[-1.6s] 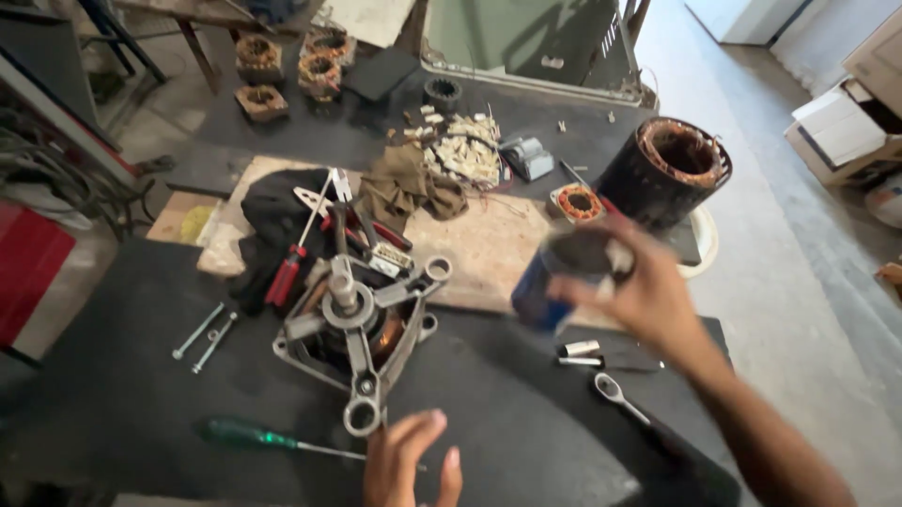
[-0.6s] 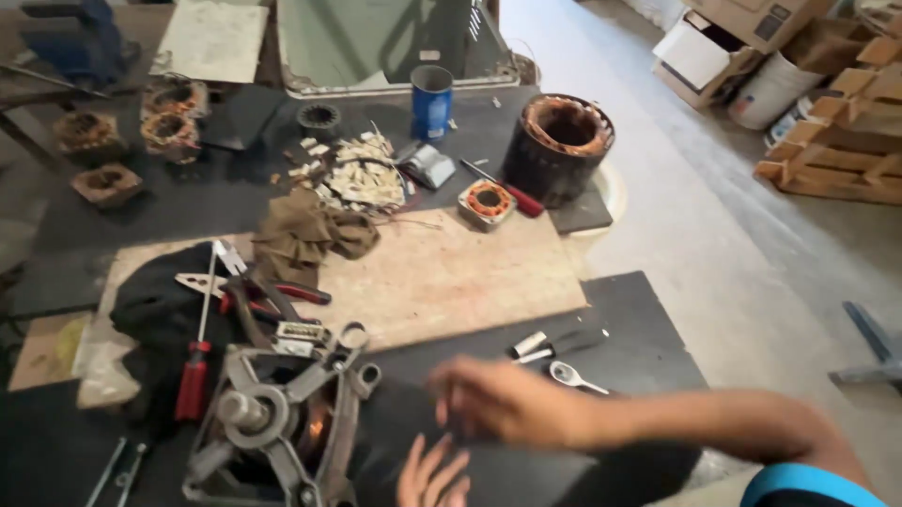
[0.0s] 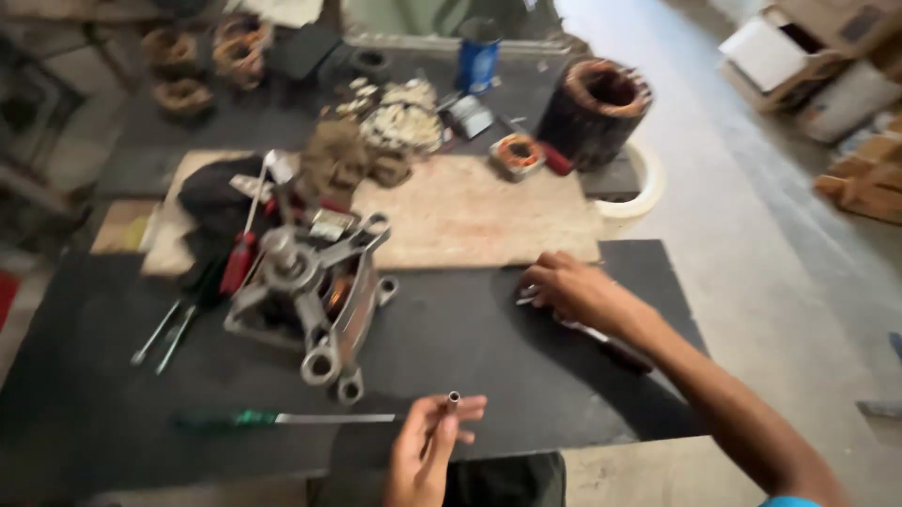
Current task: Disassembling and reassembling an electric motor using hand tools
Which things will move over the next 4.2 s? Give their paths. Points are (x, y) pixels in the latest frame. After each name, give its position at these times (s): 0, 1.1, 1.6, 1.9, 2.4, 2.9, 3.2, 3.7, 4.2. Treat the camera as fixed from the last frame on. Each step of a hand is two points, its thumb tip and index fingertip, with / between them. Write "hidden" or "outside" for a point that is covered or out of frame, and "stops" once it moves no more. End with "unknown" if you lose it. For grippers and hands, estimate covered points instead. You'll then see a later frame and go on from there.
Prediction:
ratchet wrench with red and black handle: (615, 346) (615, 346) (615, 346) (615, 346) (615, 346) (615, 346) (593, 332) (596, 418) (568, 460)
deep steel socket: (528, 292) (500, 422) (501, 416) (501, 415) (511, 429) (491, 431) hidden hidden hidden
steel socket extension bar: (448, 408) (449, 410) (455, 449) (471, 445) (451, 430) (440, 425) (443, 394) (476, 415) (502, 440)
left hand: (449, 420)/(459, 404) (452, 410)/(442, 412) (452, 438)/(455, 446) (468, 423)/(483, 435) (448, 420)/(453, 427) (447, 431)/(455, 427) (437, 410)/(455, 398) (456, 418)/(474, 413) (472, 435)/(490, 431)
right hand: (549, 300)/(522, 291) (510, 420)/(502, 409) (508, 415)/(499, 403) (506, 413)/(494, 402) (517, 433)/(519, 422) (498, 447)/(499, 434) (565, 343)/(574, 319) (579, 389)/(554, 413) (540, 436)/(567, 476)

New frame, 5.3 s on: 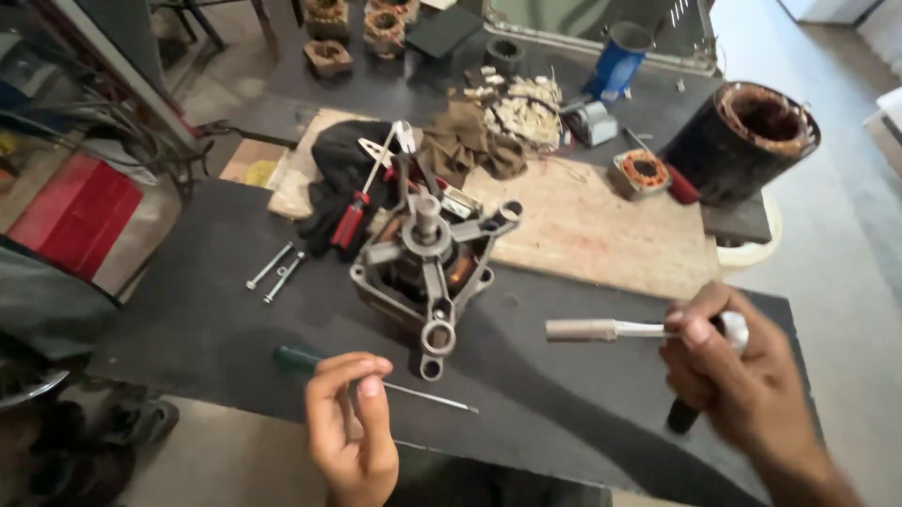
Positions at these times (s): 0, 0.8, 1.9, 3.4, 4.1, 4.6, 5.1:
ratchet wrench with red and black handle: (705, 373) (501, 137) (493, 185) (464, 233) (486, 270) (473, 244) (433, 144)
deep steel socket: (581, 331) hidden hidden (428, 286) hidden hidden hidden
steel socket extension bar: (645, 331) hidden hidden (438, 266) hidden hidden hidden
left hand: (367, 382)/(372, 370) (343, 284)/(353, 291) (455, 336)/(420, 282) (422, 313)/(429, 267) (443, 286)/(452, 274) (458, 283)/(457, 277) (465, 289)/(465, 279)
right hand: (688, 324)/(679, 332) (426, 326)/(469, 296) (420, 273)/(444, 260) (532, 244)/(515, 257) (532, 314)/(557, 302) (521, 284)/(536, 268) (464, 225)/(437, 236)

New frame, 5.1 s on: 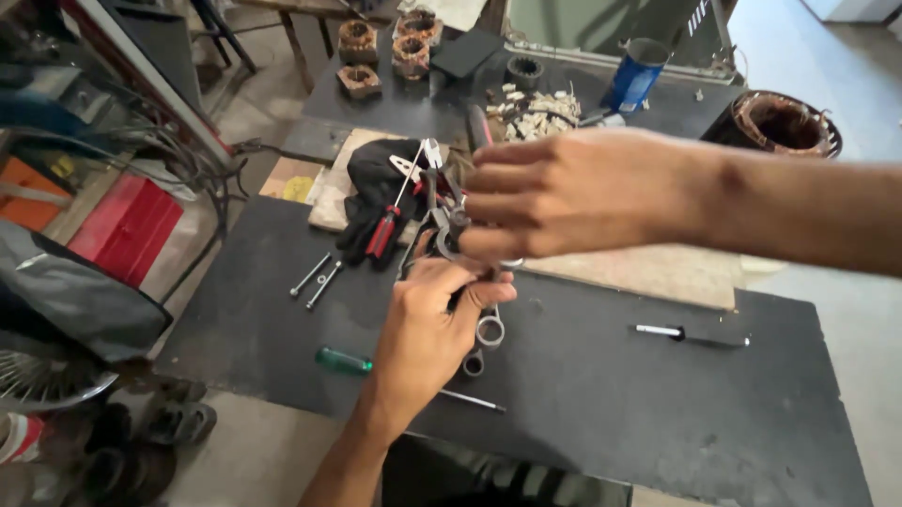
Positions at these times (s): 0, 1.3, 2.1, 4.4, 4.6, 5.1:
ratchet wrench with red and black handle: (483, 162) (498, 231) (510, 259) hidden hidden (672, 360)
left hand: (505, 287)/(505, 278) (491, 310)/(489, 280) (475, 291)/(478, 277) unknown
right hand: (504, 230)/(482, 240) (554, 255)/(518, 269) (479, 282)/(510, 271) unknown

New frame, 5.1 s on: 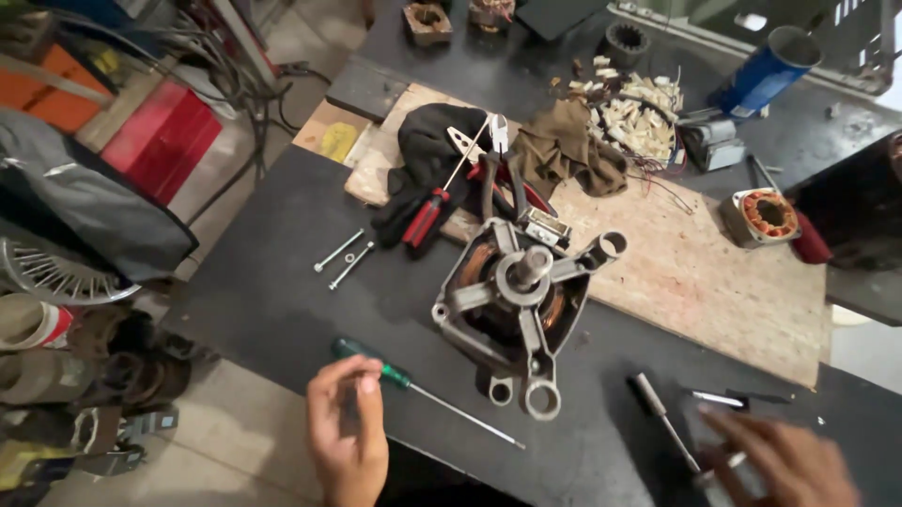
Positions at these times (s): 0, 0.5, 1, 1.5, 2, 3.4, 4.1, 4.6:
electric motor: (517, 303) (494, 327) (592, 338) (639, 376) (657, 388) (630, 384) stops
green-handled screwdriver: (416, 387) (416, 387) (416, 387) (416, 387) (370, 364) (466, 360) stops
left hand: (366, 383)/(359, 363) (391, 480)/(381, 455) (353, 456)/(355, 440) (449, 376)/(470, 365) (342, 368)/(348, 353) (439, 358)/(453, 351) stops
right hand: (713, 455)/(710, 410) (489, 256)/(517, 255) (721, 376)/(739, 380) (786, 451)/(792, 459) (774, 445)/(773, 457) (767, 496)/(759, 450) (758, 488)/(750, 449) (759, 488)/(749, 452)

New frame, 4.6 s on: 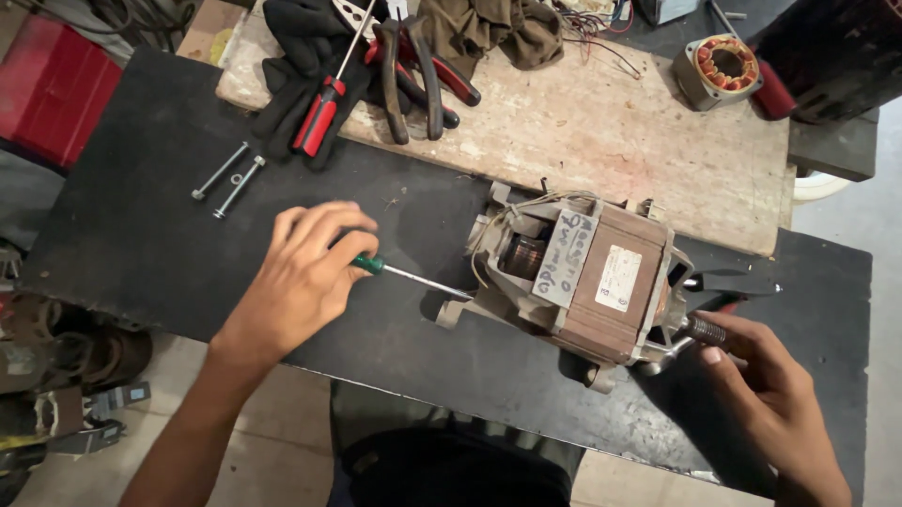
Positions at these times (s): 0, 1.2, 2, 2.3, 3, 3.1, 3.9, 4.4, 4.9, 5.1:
electric motor: (584, 277) (579, 277) (579, 279) (579, 278) (583, 277) (585, 278) (578, 278) (572, 284) (495, 330) (514, 321)
green-handled screwdriver: (383, 268) (382, 263) (379, 269) (380, 265) (381, 264) (381, 268) (308, 244) (308, 244) (308, 244) (315, 456)
left hand: (356, 268)/(366, 258) (357, 263)/(389, 259) (359, 275)/(387, 261) (364, 268)/(389, 259) (355, 264)/(384, 261) (347, 272)/(381, 268) (413, 340)/(402, 313) (453, 328)/(430, 325) (431, 434)/(394, 457) (325, 474)/(297, 453)
right hand: (710, 356)/(701, 323) (724, 354)/(711, 340) (733, 357)/(721, 348) (737, 358)/(721, 348) (725, 353)/(712, 342) (727, 353)/(715, 339) (718, 348)/(741, 292) (699, 278)/(685, 357) (617, 261)/(648, 328) (612, 227)/(627, 286)

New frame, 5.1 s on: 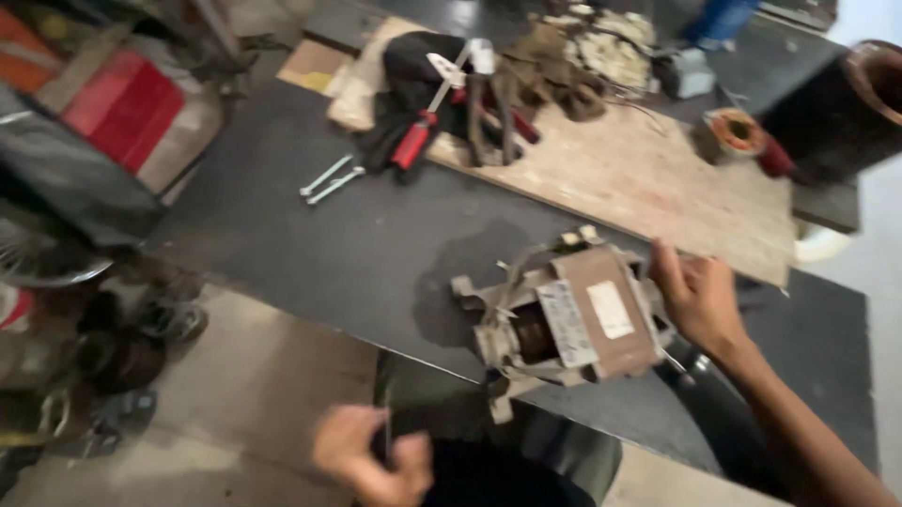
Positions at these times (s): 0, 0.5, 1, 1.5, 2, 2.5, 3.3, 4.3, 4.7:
electric motor: (571, 321) (574, 318) (568, 314) (568, 314) (564, 310) (643, 323) (663, 319) (703, 288) (730, 233)
green-handled screwdriver: (386, 430) (374, 396) (231, 335) (387, 222) (377, 222) stops
left hand: (406, 437)/(380, 418) (371, 420)/(370, 414) (319, 306)/(340, 285) (429, 250)/(436, 229) (430, 285)/(467, 282) (564, 361)/(543, 350) (574, 364)/(555, 335) (660, 294)/(629, 284) (752, 158)/(698, 172)
right hand: (658, 245)/(669, 298) (649, 247)/(679, 297) (708, 304)/(703, 271) (547, 467)/(551, 481) (479, 410)/(514, 424) (684, 462)/(703, 497) (756, 455)/(737, 484) (830, 387)/(793, 448) (887, 268)/(871, 344)

